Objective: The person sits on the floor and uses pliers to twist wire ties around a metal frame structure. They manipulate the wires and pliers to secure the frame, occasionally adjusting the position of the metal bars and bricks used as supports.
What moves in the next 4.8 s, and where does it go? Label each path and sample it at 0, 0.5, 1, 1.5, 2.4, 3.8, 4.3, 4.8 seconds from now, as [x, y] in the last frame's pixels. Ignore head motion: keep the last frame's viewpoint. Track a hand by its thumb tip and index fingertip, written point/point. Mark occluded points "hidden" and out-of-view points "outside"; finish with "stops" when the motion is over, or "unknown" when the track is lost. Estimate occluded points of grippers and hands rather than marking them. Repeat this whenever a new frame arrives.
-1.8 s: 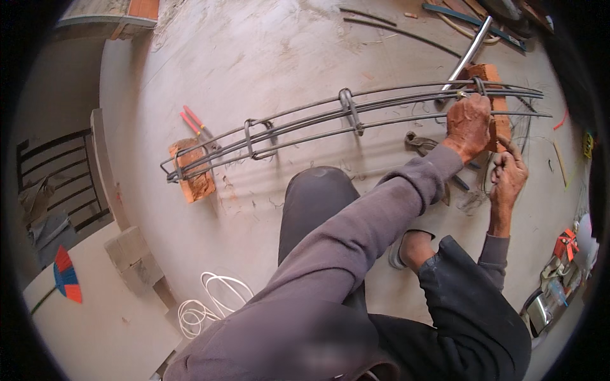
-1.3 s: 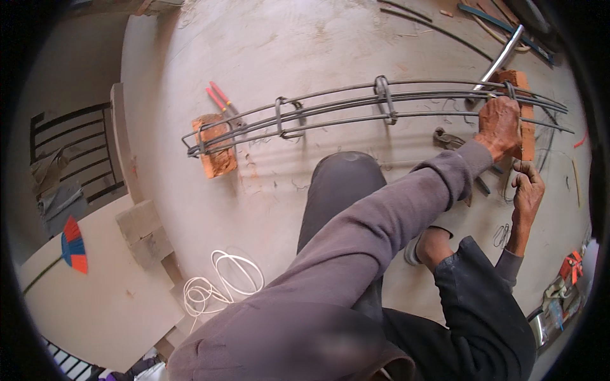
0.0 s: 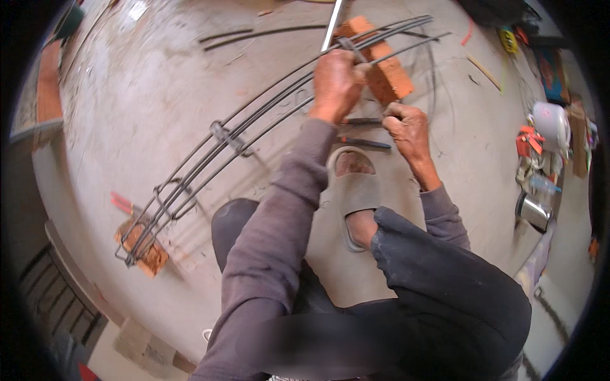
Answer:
bunch of thin folded tie wires: hidden [386, 144] [384, 147] [382, 149] [386, 145] hidden hidden [401, 120]
left hand: [364, 67]/[355, 71] [346, 72]/[346, 78] [347, 72]/[344, 82] [347, 77]/[343, 85] [352, 67]/[349, 67] [354, 69]/[345, 67] [354, 71]/[351, 69] [353, 69]/[349, 64]
right hand: [388, 121]/[389, 123] [380, 108]/[377, 107] [376, 95]/[375, 92] [374, 95]/[367, 92] [370, 98]/[370, 102] [359, 87]/[358, 85] [360, 88]/[356, 86] [371, 97]/[367, 95]

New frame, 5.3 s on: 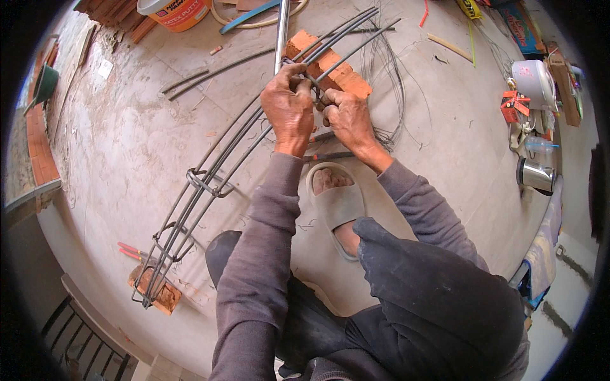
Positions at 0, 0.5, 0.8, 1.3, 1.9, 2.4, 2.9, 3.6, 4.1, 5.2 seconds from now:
bunch of thin folded tie wires: [368, 124] [371, 122] [377, 118] [373, 112] [379, 59] [367, 43] [367, 39] [371, 31] [371, 26] [366, 45]
left hand: [307, 80]/[301, 69] [305, 78]/[302, 74] [308, 78]/[307, 73] [311, 78]/[307, 76] [314, 82]/[311, 80] [316, 80]/[311, 82] [314, 77]/[306, 81] [312, 76]/[305, 82] [315, 80]/[308, 86] [309, 72]/[303, 76]
right hand: [331, 109]/[323, 106] [333, 109]/[324, 110] [333, 103]/[328, 105] [330, 94]/[325, 100] [329, 58]/[335, 54] [313, 55]/[320, 45] [320, 57]/[316, 51] [374, 43]/[371, 31] [360, 25]/[361, 25] [340, 90]/[330, 55]

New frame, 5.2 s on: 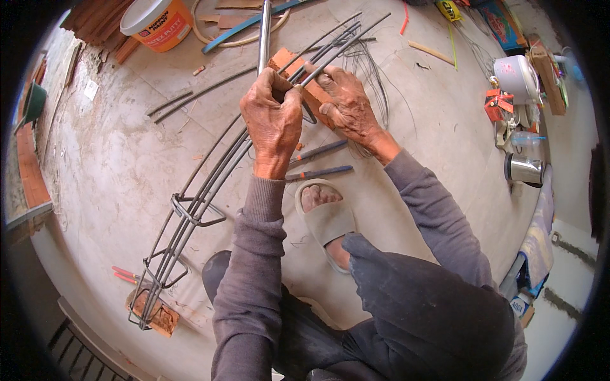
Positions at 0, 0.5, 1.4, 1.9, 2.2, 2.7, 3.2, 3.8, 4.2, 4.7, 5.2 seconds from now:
bunch of thin folded tie wires: [347, 59] [359, 90] [365, 91] [367, 76] [370, 78] [370, 66] [369, 67] [372, 85] [345, 68] [318, 95] [317, 98]
left hand: [290, 90]/[285, 95] [295, 92]/[289, 98] [307, 100]/[292, 97] [301, 101]/[295, 100] [304, 107]/[300, 106] [302, 104]/[302, 97] [308, 103]/[305, 103] [306, 104]/[301, 101] [303, 103]/[295, 102] stops
right hand: [322, 106]/[311, 72] [314, 99]/[314, 92] [317, 86]/[317, 86] [308, 83]/[309, 79] [314, 87]/[318, 83] [313, 88]/[313, 80] [316, 85]/[319, 77] [314, 102]/[318, 100] [280, 127]/[279, 125] [319, 92]/[318, 85] [315, 90]/[317, 88]

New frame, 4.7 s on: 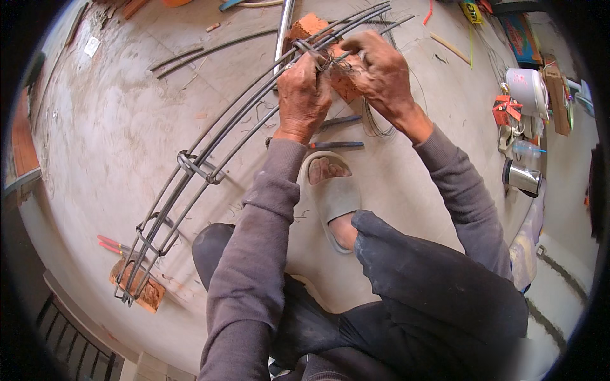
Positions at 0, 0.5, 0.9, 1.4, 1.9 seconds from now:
bunch of thin folded tie wires: [349, 63] [344, 66] [351, 59] [354, 51] [326, 37]
right hand: [351, 61]/[350, 53] [344, 59]/[346, 57] [348, 81]/[336, 77] [344, 60]/[339, 39] [332, 57]/[328, 47]

